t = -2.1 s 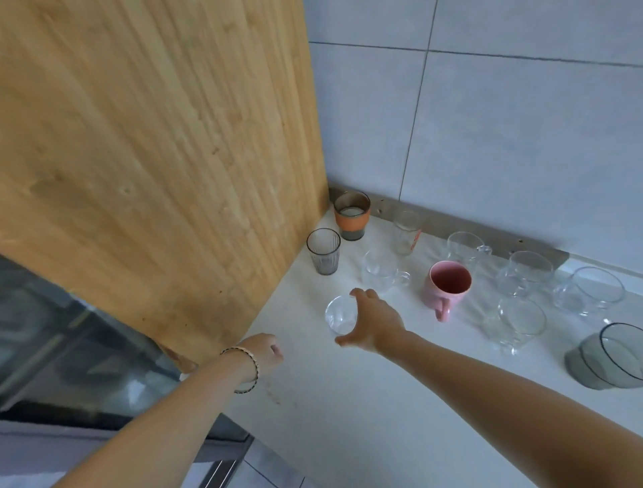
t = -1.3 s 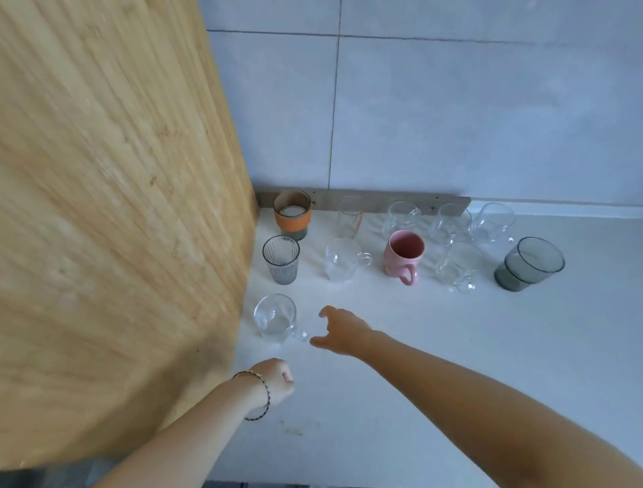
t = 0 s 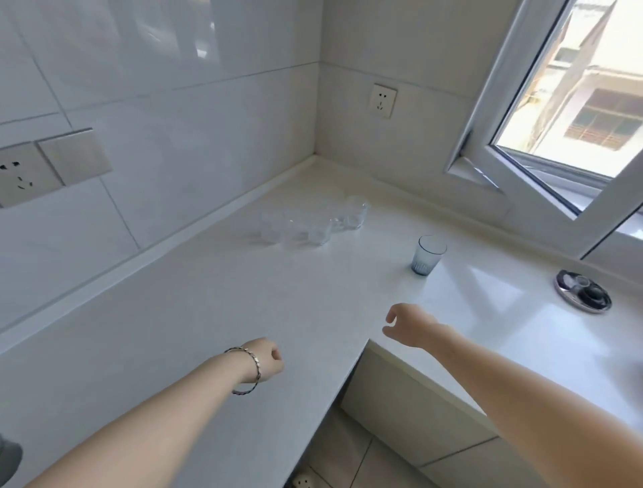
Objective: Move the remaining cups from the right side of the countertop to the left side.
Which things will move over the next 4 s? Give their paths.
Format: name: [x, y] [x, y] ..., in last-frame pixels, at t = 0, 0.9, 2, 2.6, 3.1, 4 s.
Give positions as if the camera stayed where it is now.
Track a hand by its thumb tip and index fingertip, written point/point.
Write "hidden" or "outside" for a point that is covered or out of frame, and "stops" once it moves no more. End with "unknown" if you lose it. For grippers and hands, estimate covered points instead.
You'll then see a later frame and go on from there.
blue-gray ribbed tumbler: [428, 256] [426, 246] outside outside outside outside
left hand: [276, 362]/[279, 366] [335, 283]/[335, 287] outside unknown
right hand: [384, 327]/[388, 318] [425, 260]/[420, 240] outside outside unknown

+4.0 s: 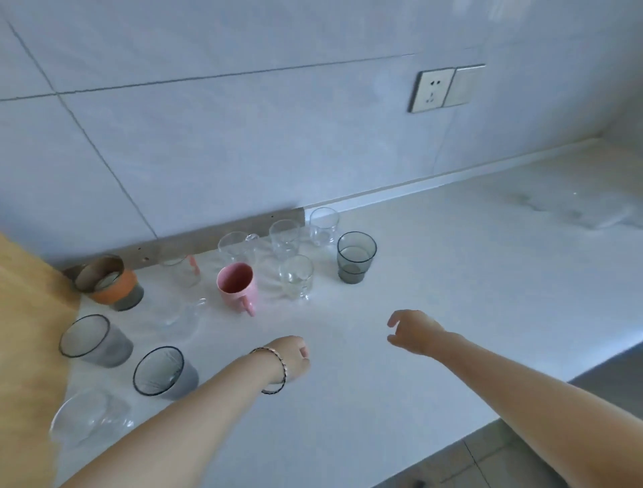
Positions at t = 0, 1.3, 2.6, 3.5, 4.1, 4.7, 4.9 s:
clear glass mug: [601, 212] [601, 212] [511, 241] [246, 342] [240, 346] stops
left hand: [305, 357]/[307, 360] [553, 243]/[546, 247] [468, 301]/[460, 305] [245, 420]/[250, 421] [282, 388]/[288, 389] [475, 267]/[469, 273] [507, 251]/[502, 257]
right hand: [389, 336]/[388, 326] [638, 223]/outside [528, 258]/[499, 224] [245, 368]/[245, 316] [329, 354]/[317, 330] [544, 262]/[535, 261] [573, 232]/[564, 229]

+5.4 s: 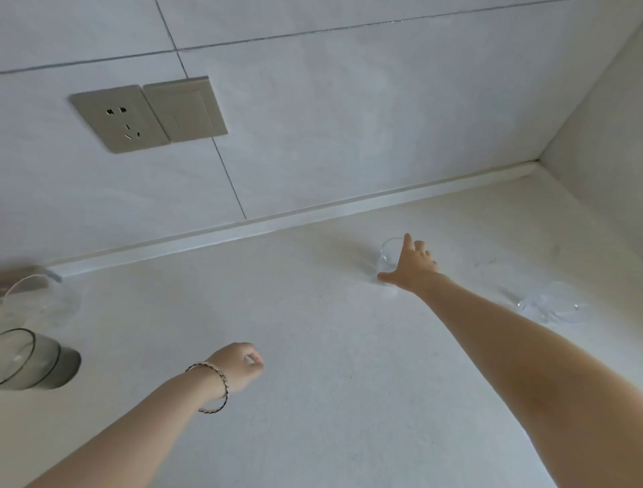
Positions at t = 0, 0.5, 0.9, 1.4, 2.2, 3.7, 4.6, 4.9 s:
clear glass mug: [393, 258] [363, 289] [199, 350] outside stops
clear faceted glass mug: [550, 305] [550, 305] hidden hidden hidden [550, 306] [157, 478] outside
left hand: [257, 361]/[263, 366] [211, 392]/[216, 394] [64, 463]/[76, 463] outside outside [376, 372]/[379, 379] outside outside
right hand: [378, 277]/[409, 235] [352, 309]/[369, 265] [182, 388]/[199, 320] outside outside/[26, 438] [532, 313]/[565, 282] outside/[175, 413] outside/[27, 450]

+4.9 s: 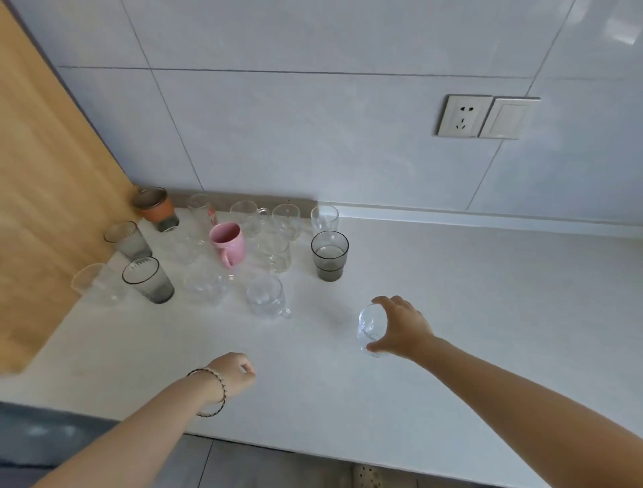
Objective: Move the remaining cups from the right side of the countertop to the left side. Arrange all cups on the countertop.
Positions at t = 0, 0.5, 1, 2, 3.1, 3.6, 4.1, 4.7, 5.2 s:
clear faceted glass mug: [373, 327] [325, 301] [330, 303] stops
left hand: [250, 370]/[254, 374] [217, 340]/[220, 343] [190, 270]/[194, 273] [169, 210]/[154, 184] [197, 205]/[195, 189] [211, 208]/[213, 189] [236, 217]/[243, 193] [255, 213]/[248, 196] [258, 215]/[251, 192]
right hand: [365, 345]/[371, 298] [313, 313]/[324, 276] [278, 254]/[281, 247] [189, 212]/[210, 197] [228, 220]/[258, 205] [223, 209]/[252, 204] [249, 208]/[268, 203] [275, 221]/[299, 204] [276, 227]/[297, 207]

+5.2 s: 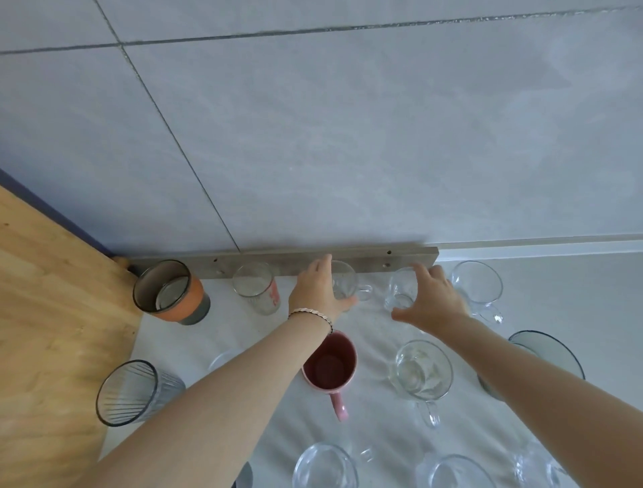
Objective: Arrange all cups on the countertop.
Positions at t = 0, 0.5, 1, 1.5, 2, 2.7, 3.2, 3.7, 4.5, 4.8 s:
clear glass mug: [406, 290] [424, 286] [414, 286] [425, 288] [432, 282] [432, 283] [427, 287] stops
clear glass mug: [475, 288] [475, 288] [475, 288] [470, 284] [509, 289] [508, 285] [516, 287] stops
gray ribbed tumbler: [137, 392] [137, 392] [137, 392] [137, 392] [137, 392] [137, 392] [137, 392] [137, 392] [164, 357] [168, 353]
thin clear glass mug: [223, 362] [223, 362] [223, 362] [223, 362] [223, 362] [223, 362] [223, 362] [223, 362] [237, 361] [235, 361]
left hand: [357, 296]/[328, 251] [273, 289]/[239, 255] [333, 293]/[315, 242] [424, 314]/[421, 252] [444, 302]/[424, 253] [443, 302]/[424, 253] [447, 305]/[423, 251] [219, 381]/[219, 345] [174, 378]/[148, 341] [179, 375]/[152, 334]
right hand: [390, 312]/[410, 266] [362, 303]/[380, 252] [397, 307]/[414, 263] [461, 311]/[462, 249] [501, 312]/[505, 259] [507, 308]/[501, 250] [499, 307]/[505, 250] [306, 393]/[301, 364] [215, 387]/[258, 330] [216, 385]/[253, 322]

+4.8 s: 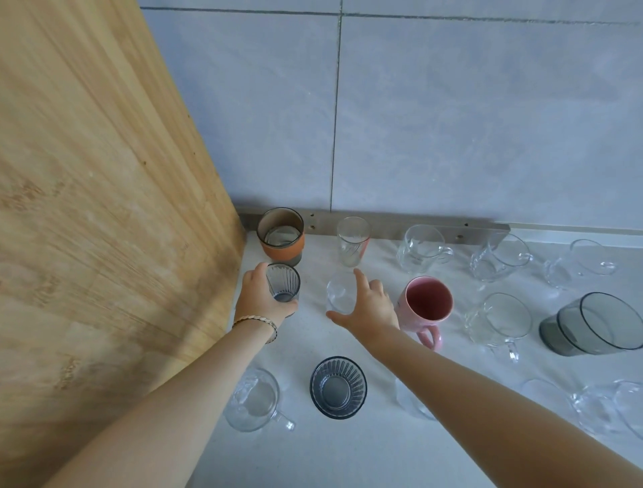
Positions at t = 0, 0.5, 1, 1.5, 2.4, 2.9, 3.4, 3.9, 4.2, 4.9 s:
thin clear glass mug: [343, 295] [347, 302] [359, 295] [359, 294] [350, 298] stops
pink ceramic mug: [425, 304] [425, 304] [423, 300] [426, 305] [441, 307] [439, 307] [431, 310] stops
yellowish clear glass mug: [499, 320] [499, 320] [499, 320] [499, 320] [500, 316] [516, 318] [532, 318] [530, 317] [531, 317] [544, 325]
large gray-green tumbler: [590, 324] [590, 324] [590, 324] [590, 324] [590, 324] [590, 324] [585, 323] [623, 323] [614, 326] [618, 331]
left hand: [297, 300]/[272, 265] [346, 315]/[337, 252] [363, 315]/[350, 265] [365, 313]/[351, 264] [453, 325]/[432, 276] [453, 325]/[432, 277] [535, 345]/[518, 279] [537, 340]/[513, 285] [536, 339]/[512, 283] [522, 341]/[508, 291]
right hand: [328, 312]/[355, 267] [381, 301]/[412, 252] [419, 327]/[419, 270] [407, 318]/[414, 276] [481, 326]/[506, 289] [509, 340]/[499, 285] [585, 349]/[592, 281] [622, 332]/outside [612, 335]/[638, 292] [608, 330]/outside

